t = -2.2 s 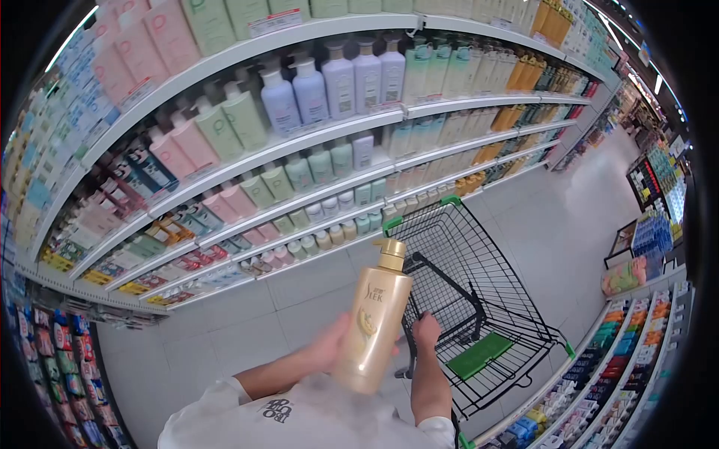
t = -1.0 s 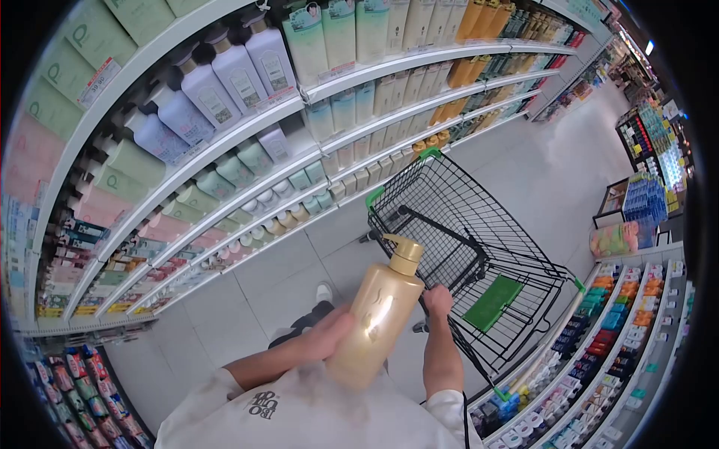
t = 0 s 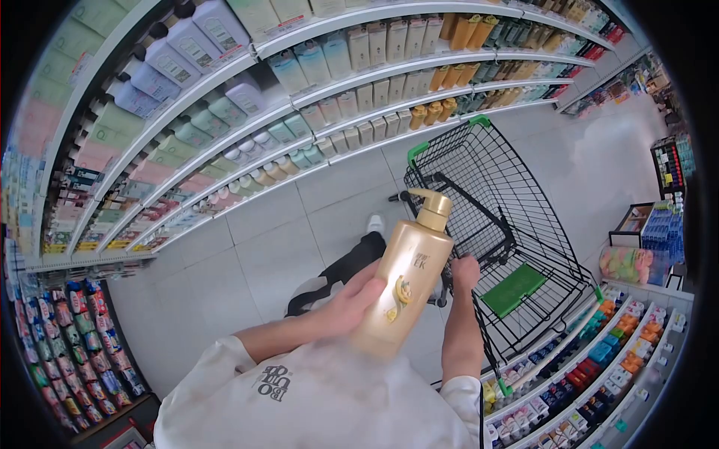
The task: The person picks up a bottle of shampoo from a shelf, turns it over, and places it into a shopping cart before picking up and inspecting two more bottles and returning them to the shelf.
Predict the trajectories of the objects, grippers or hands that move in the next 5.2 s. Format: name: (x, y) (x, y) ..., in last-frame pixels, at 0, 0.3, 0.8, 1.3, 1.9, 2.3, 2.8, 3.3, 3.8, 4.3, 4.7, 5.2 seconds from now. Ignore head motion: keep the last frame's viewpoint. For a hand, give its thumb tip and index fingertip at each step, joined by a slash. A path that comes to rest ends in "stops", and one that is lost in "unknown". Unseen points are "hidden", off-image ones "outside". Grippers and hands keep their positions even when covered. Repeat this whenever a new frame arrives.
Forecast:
gold pump shampoo bottle: (404, 281) (476, 239) (537, 185) (562, 182) (593, 207) (604, 201) (618, 170) (618, 147) (621, 137) (633, 131) (629, 124) (615, 84)
black and green shopping cart: (500, 238) (514, 235) (533, 226) (550, 217) (566, 209) (572, 204) (581, 195) (587, 185) (592, 176) (599, 167) (599, 162) (597, 158)
left hand: (382, 281)/(401, 267) (465, 234)/(469, 223) (534, 183)/(530, 180) (561, 177)/(557, 177) (596, 210)/(588, 202) (610, 216)/(600, 198) (621, 170)/(612, 166) (616, 140)/(612, 144) (618, 130)/(615, 133) (636, 134)/(629, 128) (633, 127)/(626, 123) (621, 86)/(610, 83)
right hand: (459, 261)/(463, 260) (483, 252)/(485, 251) (513, 235)/(514, 238) (538, 218)/(541, 221) (561, 206)/(562, 208) (569, 205)/(569, 208) (578, 197)/(579, 203) (586, 184)/(588, 191) (592, 169)/(594, 176) (599, 156)/(600, 163) (602, 155)/(602, 161) (600, 84)/(599, 82)

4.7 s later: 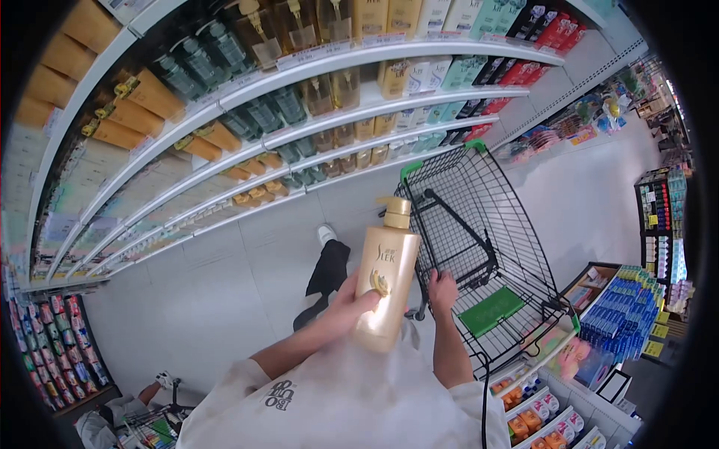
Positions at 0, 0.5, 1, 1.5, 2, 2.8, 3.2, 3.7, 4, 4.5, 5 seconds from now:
gold pump shampoo bottle: (384, 281) (350, 187) (285, 167) (300, 162) (330, 182) (391, 213) (418, 221) (420, 227) (411, 228) (412, 236) (374, 221)
yellow pump bottle with promo sticker: (392, 79) (392, 79) (392, 79) (385, 78) (388, 75) (496, 168) (508, 190) (469, 231) (457, 235) (454, 238) (449, 165)
left hand: (379, 296)/(389, 273) (341, 200)/(356, 180) (275, 174)/(287, 167) (291, 165)/(305, 164) (322, 185)/(330, 182) (393, 222)/(387, 205) (413, 227)/(409, 212) (412, 233)/(408, 212) (403, 233)/(402, 212) (401, 244)/(404, 220) (361, 222)/(377, 213)
right hand: (436, 271)/(441, 277) (451, 143)/(454, 139) (390, 58)/(394, 51) (390, 66)/(393, 58) (392, 77)/(397, 66) (510, 104)/(510, 116) (529, 117)/(527, 128) (475, 153)/(470, 159) (466, 163)/(465, 175) (470, 170)/(461, 182) (456, 146)/(464, 138)

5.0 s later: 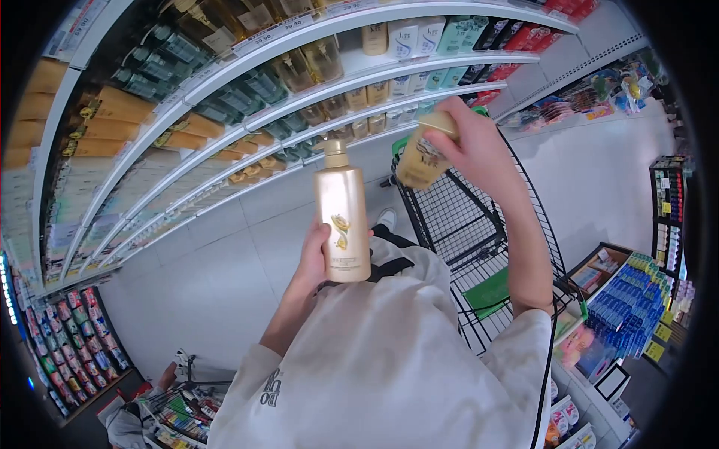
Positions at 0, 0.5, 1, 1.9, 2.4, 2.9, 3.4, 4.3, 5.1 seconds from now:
gold pump shampoo bottle: (343, 217) (297, 219) (276, 195) (270, 172) (288, 193) (343, 204) (384, 248) (301, 349) (284, 351)
yellow pump bottle with promo sticker: (427, 152) (370, 56) (371, 53) (373, 50) (377, 45) stops
left hand: (325, 221)/(349, 205) (278, 222)/(304, 209) (266, 201)/(280, 187) (251, 173)/(276, 171) (275, 195)/(290, 187) (323, 198)/(351, 201) (360, 237)/(393, 244) (297, 364)/(302, 335) (277, 360)/(289, 337)
right hand: (430, 132)/(442, 120) (379, 57)/(374, 44) (374, 39)/(369, 27) (375, 18)/(374, 15) (402, 65)/(399, 51) (422, 230)/(426, 222) (439, 272)/(443, 271) (441, 283)/(447, 283) (425, 294)/(431, 292)

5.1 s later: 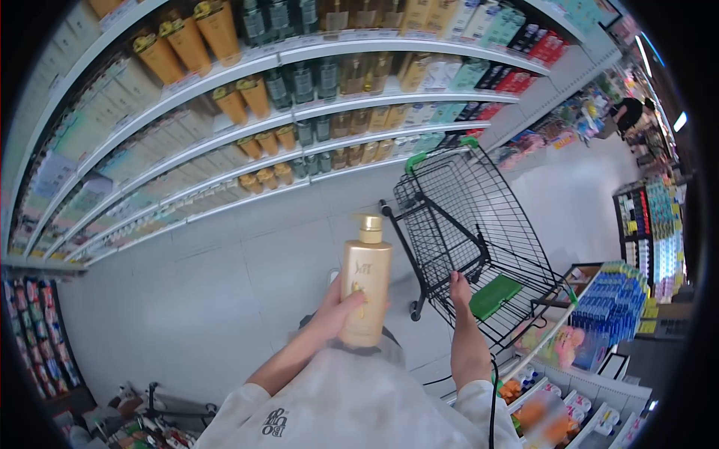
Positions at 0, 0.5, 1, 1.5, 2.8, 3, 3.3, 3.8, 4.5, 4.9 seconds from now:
gold pump shampoo bottle: (365, 286) (351, 331) (315, 370) (277, 326) (250, 279) (290, 268) (348, 241) (334, 247) (237, 258) (182, 254)
black and green shopping cart: (477, 245) (478, 275) (460, 281) (431, 271) (451, 276) (463, 274) (474, 266) (472, 259) (452, 257) (436, 257)
left hand: (361, 292)/(367, 273) (324, 324)/(365, 328) (297, 381)/(324, 360) (269, 335)/(275, 318) (247, 283)/(259, 273) (289, 275)/(300, 263) (340, 235)/(356, 234) (310, 245)/(340, 240) (234, 271)/(250, 248) (167, 254)/(191, 244)
right hand: (453, 271)/(454, 273) (435, 293)/(437, 293) (393, 260)/(406, 252) (393, 257)/(398, 253) (408, 242)/(411, 253) (415, 244)/(417, 253) (426, 247)/(429, 254) (429, 251)/(433, 256) (399, 243)/(409, 240) (387, 264)/(391, 270)

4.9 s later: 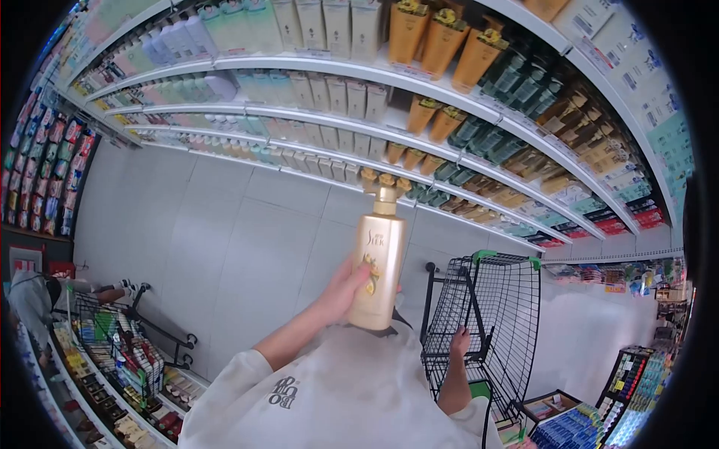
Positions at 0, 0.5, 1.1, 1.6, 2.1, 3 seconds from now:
gold pump shampoo bottle: (376, 265) (358, 265) (428, 325) (500, 340) (482, 350) (424, 357)
black and green shopping cart: (492, 337) (479, 338) (470, 334) stops
left hand: (366, 260)/(383, 257) (351, 264)/(365, 257) (408, 348)/(419, 318) (442, 340)/(446, 328) (430, 323)/(428, 322) (433, 336)/(450, 314)
right hand: (462, 326)/(460, 330) (448, 328)/(455, 325) (460, 325)/(447, 305) (523, 352)/(531, 339) (495, 350)/(497, 358) (429, 365)/(424, 371)

